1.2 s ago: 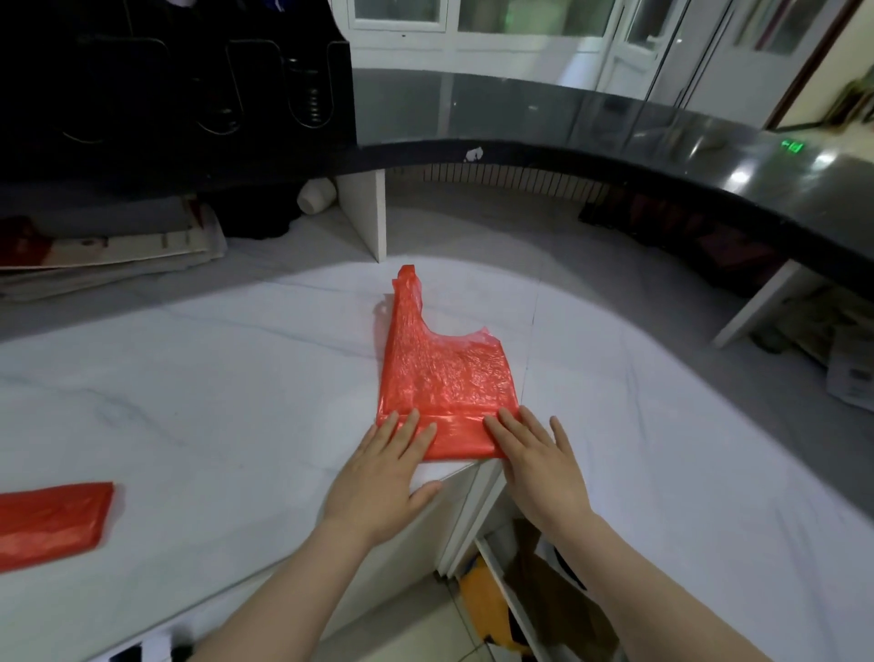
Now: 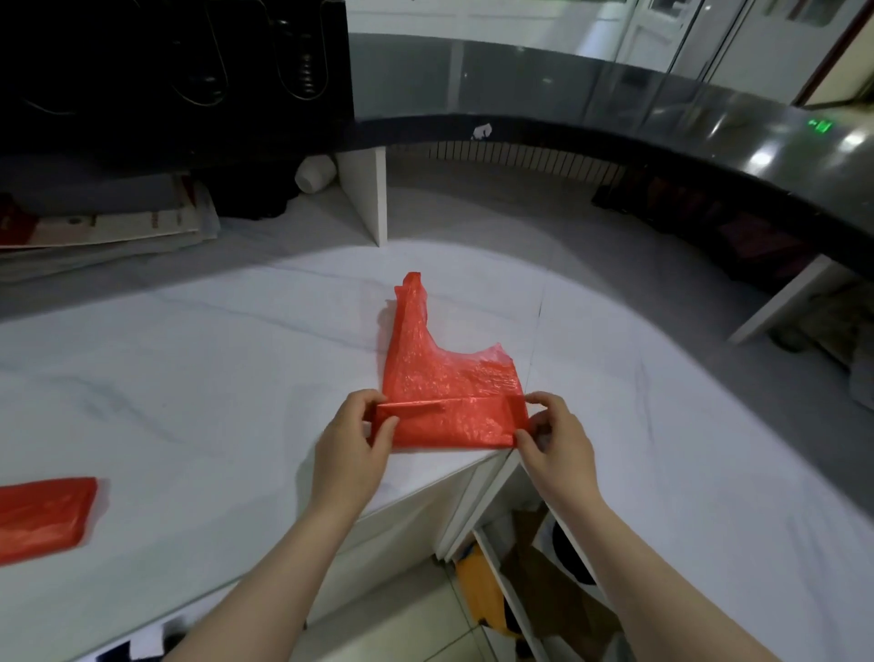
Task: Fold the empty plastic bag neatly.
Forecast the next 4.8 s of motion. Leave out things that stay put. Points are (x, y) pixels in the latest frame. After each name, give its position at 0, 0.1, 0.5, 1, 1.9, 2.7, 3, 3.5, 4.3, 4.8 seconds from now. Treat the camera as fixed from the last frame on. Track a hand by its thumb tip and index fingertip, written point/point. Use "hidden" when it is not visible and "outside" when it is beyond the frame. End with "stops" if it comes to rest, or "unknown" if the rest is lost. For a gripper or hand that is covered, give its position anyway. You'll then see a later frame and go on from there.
red plastic bag: (448, 393) (448, 395) (454, 408) (454, 408) (454, 405) (463, 402) (452, 402) (442, 419) (428, 396) (411, 382)
left hand: (392, 421)/(388, 404) (387, 425)/(389, 404) (396, 422)/(385, 397) (410, 429)/(400, 400) (411, 444)/(424, 431) (450, 431)/(435, 380) (451, 437)/(427, 380) (389, 449)/(395, 426) (379, 398)/(357, 388) (320, 404)/(307, 371)
right hand: (513, 430)/(521, 399) (516, 430)/(521, 391) (519, 427)/(528, 430) (529, 432)/(516, 412) (513, 445)/(502, 421) (502, 395)/(515, 345) (468, 436)/(461, 377) (494, 409)/(492, 408) (466, 366)/(478, 355) (380, 432)/(373, 385)

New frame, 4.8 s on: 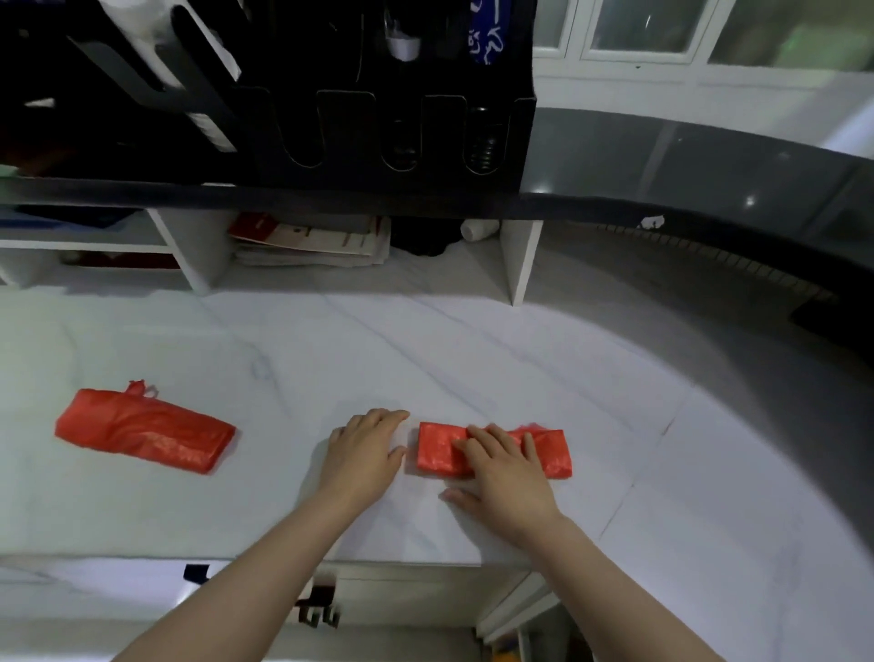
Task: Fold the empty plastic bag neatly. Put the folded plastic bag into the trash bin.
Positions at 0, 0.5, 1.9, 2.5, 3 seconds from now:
red plastic bag: (492, 450) (394, 426) hidden hidden hidden
red plastic bag: (145, 427) outside hidden hidden hidden
left hand: (403, 438)/(404, 403) (172, 449)/(188, 392) unknown
right hand: (444, 486)/(456, 438) (348, 419)/(341, 386) unknown

